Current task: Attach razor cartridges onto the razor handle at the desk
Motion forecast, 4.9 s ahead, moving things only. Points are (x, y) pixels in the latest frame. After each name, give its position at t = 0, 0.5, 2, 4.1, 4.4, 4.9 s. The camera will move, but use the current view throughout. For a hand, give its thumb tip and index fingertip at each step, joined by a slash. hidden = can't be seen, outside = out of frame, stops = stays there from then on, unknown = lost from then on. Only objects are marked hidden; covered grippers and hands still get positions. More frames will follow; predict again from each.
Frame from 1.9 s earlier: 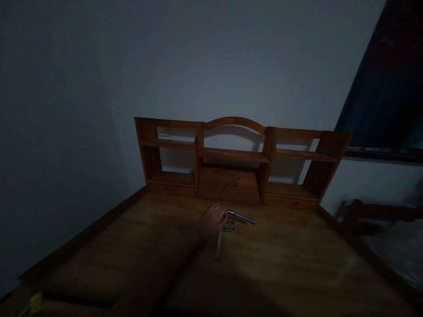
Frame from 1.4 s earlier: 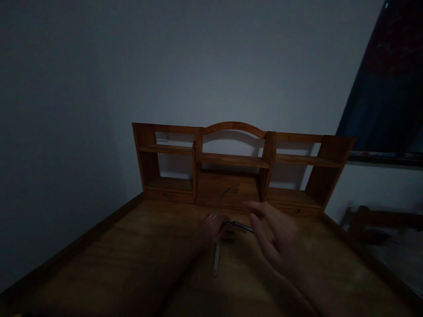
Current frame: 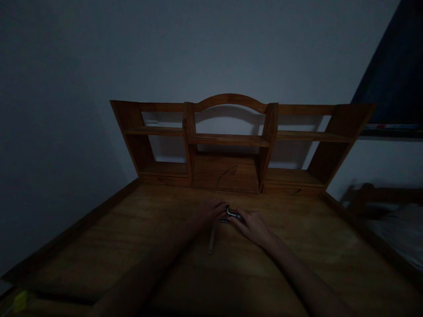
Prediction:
silver and black razor handle: (236, 215) (236, 216) (240, 216) (250, 207) stops
dark razor cartridge: (227, 210) (228, 210) (230, 205) (204, 203) (207, 204) (212, 203)
left hand: (225, 214)/(229, 206) (227, 217)/(232, 203) (225, 203)/(230, 209) (206, 203)/(208, 201) (203, 205)/(206, 200) (210, 202)/(211, 202)
right hand: (232, 220)/(233, 215) (233, 218)/(234, 218) (237, 208)/(239, 223) (250, 199)/(250, 213) stops

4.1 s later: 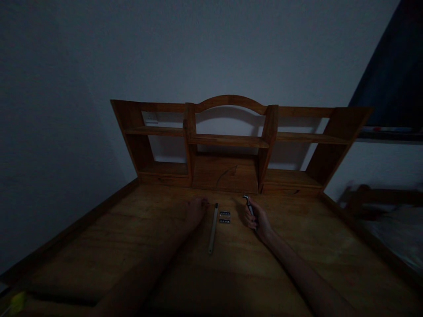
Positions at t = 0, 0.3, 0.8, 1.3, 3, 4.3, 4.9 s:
dark razor cartridge: (204, 203) (207, 205) (212, 203) (224, 215) hidden (226, 218) (226, 218)
left hand: (206, 203)/(208, 201) (203, 205)/(206, 201) (210, 202)/(211, 202) (226, 209)/(228, 209) unknown

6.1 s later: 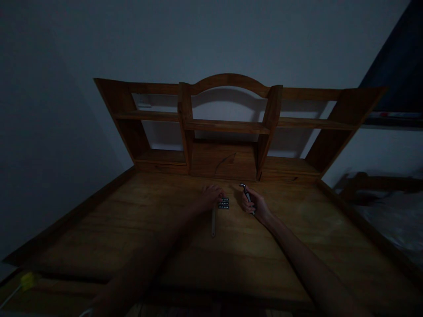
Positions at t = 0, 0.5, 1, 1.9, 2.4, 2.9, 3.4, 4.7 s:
silver and black razor handle: (248, 196) (248, 197) (248, 197) (247, 196) (247, 196) (247, 198) (244, 200) (239, 204)
dark razor cartridge: (225, 199) (224, 201) (224, 201) (223, 188) (224, 194) (223, 191) (227, 198) (228, 197)
left hand: (220, 199)/(225, 198) (220, 200)/(223, 199) (224, 200)/(224, 199) (224, 190)/(225, 188) (229, 198)/(230, 192) (228, 198)/(227, 187) (230, 198)/(232, 195) (228, 194)/(231, 194)
right hand: (247, 188)/(247, 200) (247, 188)/(247, 200) (247, 188)/(247, 200) (247, 188)/(247, 200) (248, 187)/(247, 200) (243, 192)/(245, 202) (238, 201)/(236, 204) (236, 206)/(234, 209)

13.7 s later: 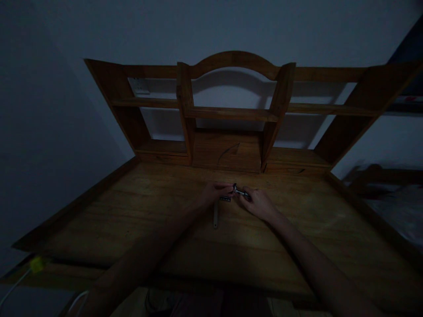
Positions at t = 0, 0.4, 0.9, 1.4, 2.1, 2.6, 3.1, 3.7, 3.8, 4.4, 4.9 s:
silver and black razor handle: (244, 194) (243, 194) (245, 194) (250, 189) (256, 183) (255, 184) (239, 194) (239, 194) (239, 194) (238, 190) (253, 182)
dark razor cartridge: (235, 188) (235, 187) (237, 187) (244, 181) (253, 172) (251, 173) (232, 188) (233, 189) (233, 188) (232, 186) (236, 203)
left hand: (233, 188)/(235, 186) (234, 189)/(234, 187) (237, 191)/(237, 187) (217, 175)/(216, 171) (219, 188)/(217, 180) (220, 183)/(220, 180) (233, 187)/(236, 192) (233, 187)/(235, 192) (233, 186)/(234, 192) (233, 185)/(234, 191) (239, 201)/(239, 203)

